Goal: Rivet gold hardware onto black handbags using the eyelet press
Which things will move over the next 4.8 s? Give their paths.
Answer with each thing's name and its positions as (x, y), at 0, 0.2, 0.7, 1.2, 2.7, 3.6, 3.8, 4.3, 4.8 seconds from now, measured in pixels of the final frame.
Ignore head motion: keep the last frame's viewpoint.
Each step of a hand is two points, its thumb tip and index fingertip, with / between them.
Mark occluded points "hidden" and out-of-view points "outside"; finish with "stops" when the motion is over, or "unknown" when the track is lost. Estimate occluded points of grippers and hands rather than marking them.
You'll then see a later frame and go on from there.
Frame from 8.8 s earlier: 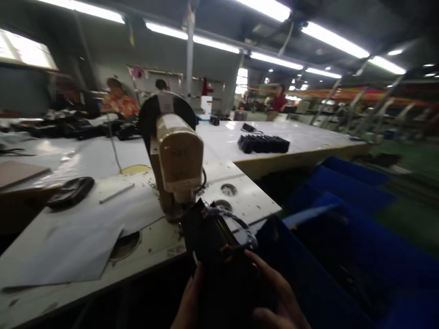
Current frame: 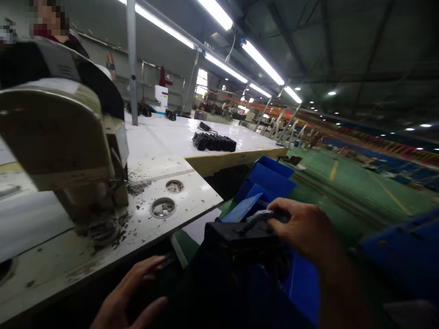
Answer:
black handbag with gold hardware: (240, 245) (162, 278) outside outside outside outside outside outside outside
left hand: (161, 302)/(159, 263) (143, 313)/(130, 254) outside outside outside outside outside outside outside
right hand: (272, 217)/(268, 212) (200, 252)/(204, 255) (90, 290)/(100, 305) (126, 283)/(131, 267) outside outside outside outside outside

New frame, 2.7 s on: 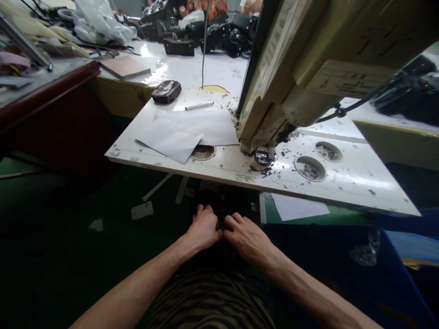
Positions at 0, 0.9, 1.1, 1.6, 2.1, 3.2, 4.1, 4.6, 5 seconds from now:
black handbag with gold hardware: (221, 228) (220, 231) (222, 232) (220, 239) (223, 237) (242, 241) (254, 245) (262, 248) (287, 254)
left hand: (218, 230)/(216, 233) (214, 226)/(213, 228) (217, 224)/(216, 226) (184, 217)/(186, 222) (197, 223)/(200, 223) (221, 221)/(222, 216) (250, 226)/(252, 226) (266, 219)/(264, 220) (285, 217)/(263, 229)
right hand: (229, 237)/(228, 238) (237, 244)/(234, 246) (236, 235)/(232, 239) (271, 259)/(259, 258) (265, 254)/(261, 252) (256, 218)/(254, 229) (268, 240)/(267, 234) (282, 270)/(283, 261) (341, 292)/(324, 271)

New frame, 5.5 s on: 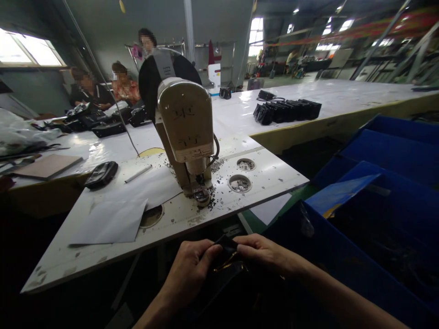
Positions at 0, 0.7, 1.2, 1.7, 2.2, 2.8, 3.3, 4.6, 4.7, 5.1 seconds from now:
black handbag with gold hardware: (230, 283) (219, 274) (210, 266) (216, 257) (224, 265) (202, 239) (191, 225) (190, 213) stops
left hand: (220, 246)/(213, 268) (220, 247)/(217, 252) (207, 232)/(207, 241) (211, 228)/(208, 233) (218, 233)/(213, 240) (207, 213)/(201, 219) (200, 196)/(189, 205) unknown
right hand: (235, 250)/(225, 260) (219, 247)/(220, 254) (220, 224)/(206, 241) (220, 230)/(207, 230) (226, 236)/(216, 237) (212, 216)/(210, 228) (203, 199)/(206, 217) (201, 194)/(205, 212) stops

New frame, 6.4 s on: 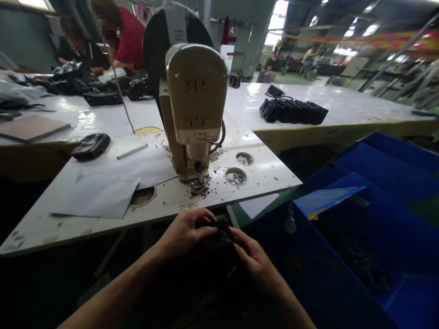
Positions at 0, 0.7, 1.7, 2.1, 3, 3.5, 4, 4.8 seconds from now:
black handbag with gold hardware: (214, 258) (228, 272) (222, 258) (223, 267) (221, 253) (210, 244) (189, 223) (187, 205)
left hand: (217, 231)/(218, 225) (226, 280)/(232, 255) (211, 248)/(214, 238) (215, 253)/(214, 243) (213, 228)/(209, 226) (204, 220)/(203, 213) (192, 194)/(186, 198) (192, 183)/(187, 190)
right hand: (231, 243)/(220, 230) (236, 241)/(229, 230) (228, 235)/(220, 232) (222, 267)/(221, 243) (218, 233)/(211, 223) (206, 222)/(203, 214) (192, 197)/(191, 205) (193, 186)/(190, 190)

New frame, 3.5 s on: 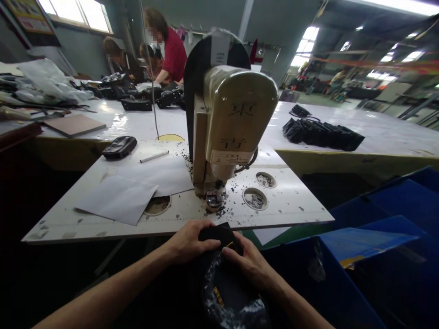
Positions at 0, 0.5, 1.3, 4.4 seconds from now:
black handbag with gold hardware: (225, 278) (204, 247) (204, 224) (201, 213)
left hand: (220, 246)/(219, 237) (210, 213)/(203, 216) (211, 200)/(205, 206) unknown
right hand: (224, 250)/(219, 237) (211, 218)/(207, 224) (214, 205)/(208, 207) (214, 198)/(205, 209)

